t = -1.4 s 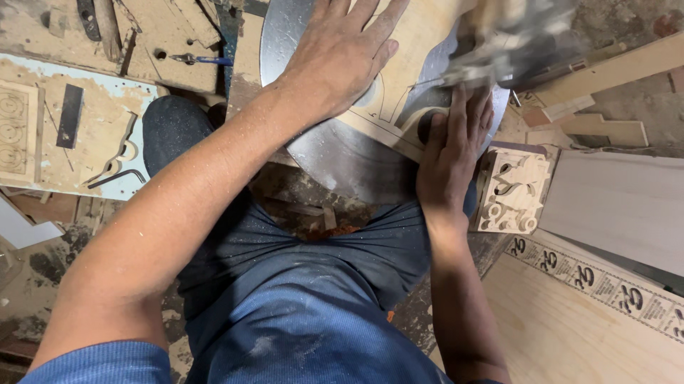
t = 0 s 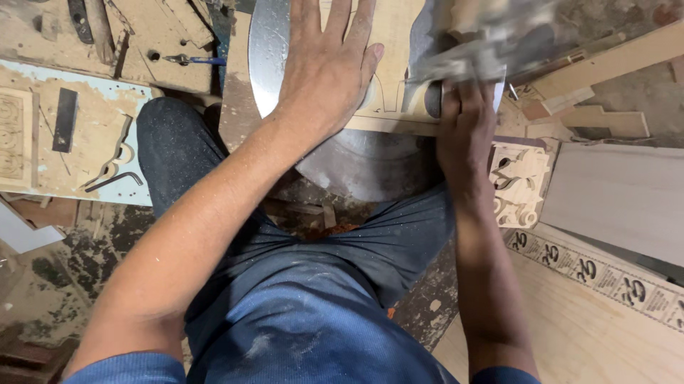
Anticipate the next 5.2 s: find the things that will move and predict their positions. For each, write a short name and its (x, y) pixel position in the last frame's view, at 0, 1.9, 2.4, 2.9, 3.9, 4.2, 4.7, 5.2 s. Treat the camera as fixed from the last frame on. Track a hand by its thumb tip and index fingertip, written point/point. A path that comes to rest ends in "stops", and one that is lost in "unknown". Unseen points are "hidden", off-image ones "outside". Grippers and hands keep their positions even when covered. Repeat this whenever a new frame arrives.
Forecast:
square plywood panel with ornamental cut-outs: (401, 53) (408, 47) (416, 41) (353, 37) (329, 50) (330, 43) (343, 41) (338, 93)
left hand: (379, 49)/outside (397, 31)/(379, 6) (391, 35)/(372, 11) (389, 93)/(389, 33) (360, 162)/(388, 81) (345, 157)/(390, 76) (351, 153)/(395, 70) (320, 33)/(309, 1)
right hand: (455, 86)/(455, 82) (455, 94)/(471, 69) (407, 104)/(441, 71) (422, 98)/(445, 67) (421, 91)/(432, 62) (421, 91)/(437, 70) (411, 98)/(436, 62) (429, 90)/(431, 67)

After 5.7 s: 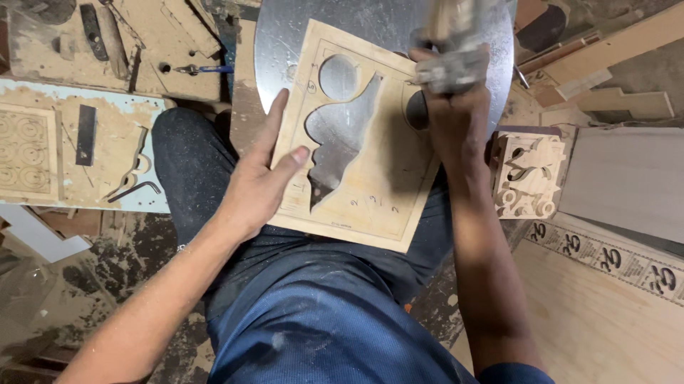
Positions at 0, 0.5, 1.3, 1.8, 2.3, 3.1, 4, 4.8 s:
square plywood panel with ornamental cut-outs: (358, 137) (359, 130) (360, 120) (354, 107) (343, 97) (344, 82) (352, 93) (339, 69)
left hand: (306, 151)/(282, 92) (301, 139)/(287, 79) (302, 118)/(291, 59) (298, 98)/(292, 42) (297, 69)/(300, 20) (306, 20)/(296, 27) (246, 58)/(230, 27) (374, 175)/(375, 114)
right hand: (426, 74)/(420, 56) (429, 71)/(425, 60) (440, 63)/(435, 64) (446, 72)/(439, 59) (454, 77)/(441, 60) (462, 76)/(452, 66) (456, 72)/(445, 68) (455, 77)/(447, 75)

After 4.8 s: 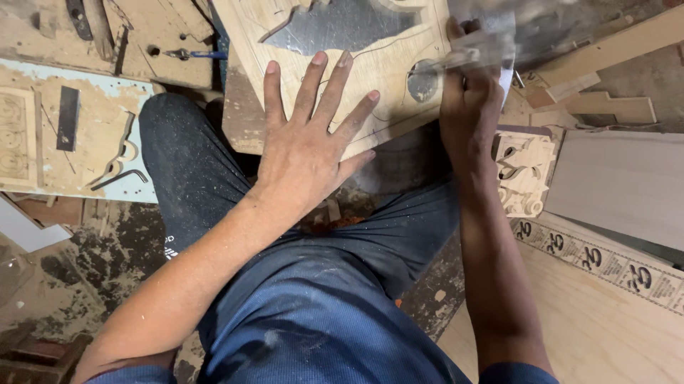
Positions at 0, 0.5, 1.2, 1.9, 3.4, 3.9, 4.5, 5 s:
square plywood panel with ornamental cut-outs: (337, 48) (346, 45) (343, 38) (335, 33) (322, 30) (316, 35) (327, 35) (349, 43)
left hand: (370, 160)/(373, 95) (366, 153)/(377, 90) (362, 146)/(375, 84) (369, 145)/(383, 80) (378, 135)/(384, 72) (385, 141)/(383, 72) outside outside
right hand: (455, 61)/(446, 59) (460, 65)/(473, 44) (461, 64)/(457, 57) (456, 56)/(461, 48) (514, 36)/(524, 13) (456, 94)/(468, 72) (308, 205)/(298, 167) (371, 162)/(318, 152)

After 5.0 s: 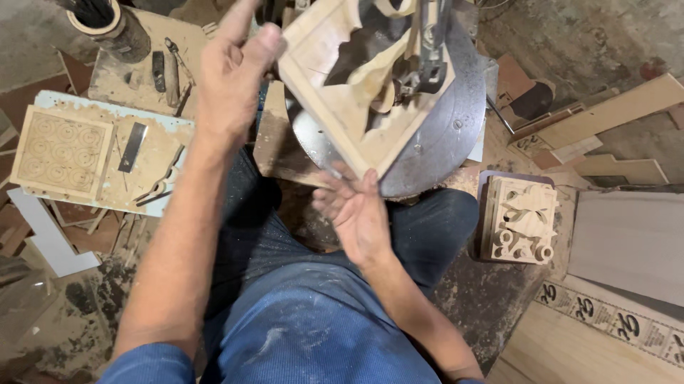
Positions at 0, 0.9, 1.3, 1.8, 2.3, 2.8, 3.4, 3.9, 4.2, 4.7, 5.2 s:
square plywood panel with ornamental cut-outs: (366, 80) (386, 109) (386, 109) (428, 77) (449, 89) (446, 96) (447, 98) (447, 97) (448, 97) (450, 95) (423, 96)
scalloped plywood cut-out piece: (376, 77) (141, 169) (164, 163) stops
left hand: (273, 37)/outside (149, 183)/(118, 167) (270, 149)/(244, 114) (405, 164)/(410, 91) (410, 168)/(420, 91) (409, 167)/(420, 89) (410, 163)/(423, 83) (410, 162)/(424, 80) (407, 161)/(423, 80) (413, 158)/(424, 79) (397, 136)/(409, 87)
right hand: (379, 172)/(337, 165) (341, 194)/(334, 192) (448, 151)/(451, 146) (467, 139)/(472, 132) (432, 149)/(479, 123) (427, 149)/(478, 126) (432, 145)/(494, 130) (431, 145)/(494, 127) (430, 144)/(489, 127) (419, 149)/(466, 122) (422, 145)/(458, 113)

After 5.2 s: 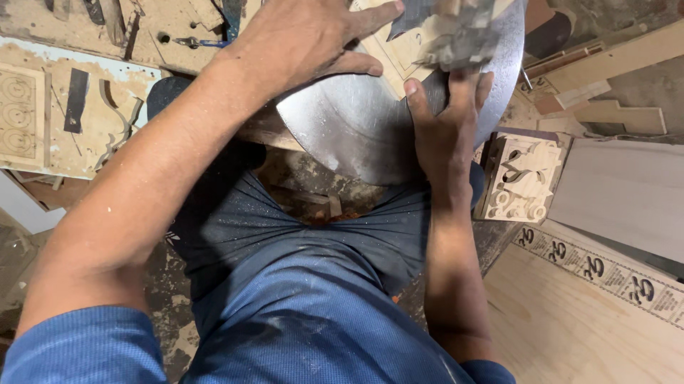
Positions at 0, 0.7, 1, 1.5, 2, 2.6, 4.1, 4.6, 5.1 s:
square plywood panel with ornamental cut-outs: (411, 16) (347, 20) (344, 22) (338, 21) (305, 62) (306, 108) (348, 2) outside (407, 9)
left hand: (377, 74)/(392, 3) (357, 91)/(354, 24) (358, 89)/(353, 22) (358, 89)/(347, 26) (214, 5)/(202, 0) (234, 102)/(255, 92) (334, 14)/outside outside outside
right hand: (409, 84)/(456, 40) (414, 82)/(421, 59) (417, 77)/(427, 55) (411, 78)/(422, 38) (424, 75)/(424, 47) (417, 67)/(414, 47) (417, 106)/(411, 75) (390, 115)/(399, 99) (488, 108)/(491, 101)

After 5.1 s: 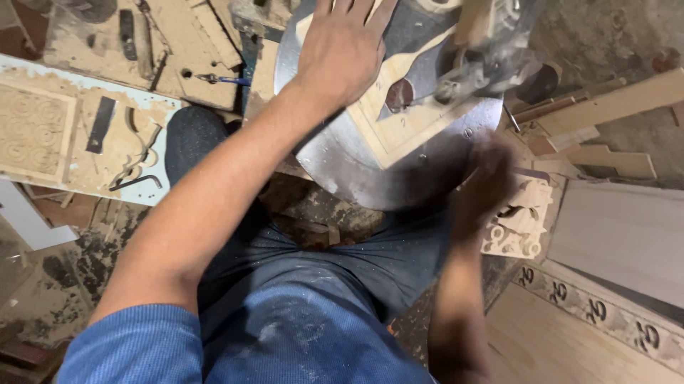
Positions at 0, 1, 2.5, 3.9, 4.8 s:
square plywood panel with ornamental cut-outs: (411, 59) (356, 73) (356, 73) (244, 182) (250, 181)
scalloped plywood cut-out piece: (135, 156) (135, 156) (135, 156) (131, 143) (207, 144)
scalloped plywood cut-out piece: (127, 140) (127, 140) (127, 140) (122, 142) (201, 130)
left hand: (382, 39)/outside (380, 206)/(387, 161) (429, 96)/(427, 82) (146, 136)/(88, 114) (208, 158)/(185, 105)
right hand: (482, 145)/(484, 139) outside outside (302, 191)/(297, 184) (294, 172)/(289, 180)

